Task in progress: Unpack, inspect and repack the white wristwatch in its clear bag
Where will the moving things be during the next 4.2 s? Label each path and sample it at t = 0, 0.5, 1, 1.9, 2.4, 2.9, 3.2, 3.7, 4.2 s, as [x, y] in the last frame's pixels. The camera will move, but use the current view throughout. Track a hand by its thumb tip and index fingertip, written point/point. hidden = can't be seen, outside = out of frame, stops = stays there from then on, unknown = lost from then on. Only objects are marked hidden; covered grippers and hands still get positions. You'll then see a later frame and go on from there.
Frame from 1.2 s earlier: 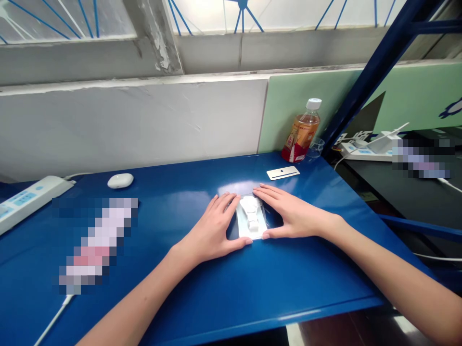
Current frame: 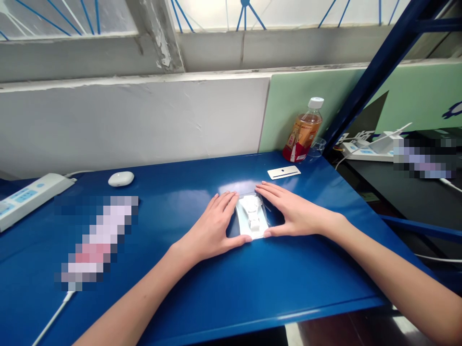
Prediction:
white wristwatch in clear plastic bag: [252, 215] [251, 213] [245, 206] [246, 207] [246, 206] [246, 206] [246, 204] [246, 212] [248, 210]
left hand: [250, 239]/[244, 195] [247, 235]/[241, 193] [229, 207]/[227, 193] [236, 228]/[231, 194] [237, 228]/[229, 193] [237, 227]/[239, 197] [235, 219]/[238, 197] [230, 208]/[238, 201] [239, 224]/[237, 192]
right hand: [266, 237]/[255, 189] [264, 232]/[252, 192] [265, 207]/[261, 202] [266, 226]/[257, 191] [265, 227]/[257, 191] [265, 224]/[256, 191] [265, 224]/[256, 191] [266, 207]/[262, 200] [262, 203]/[260, 197]

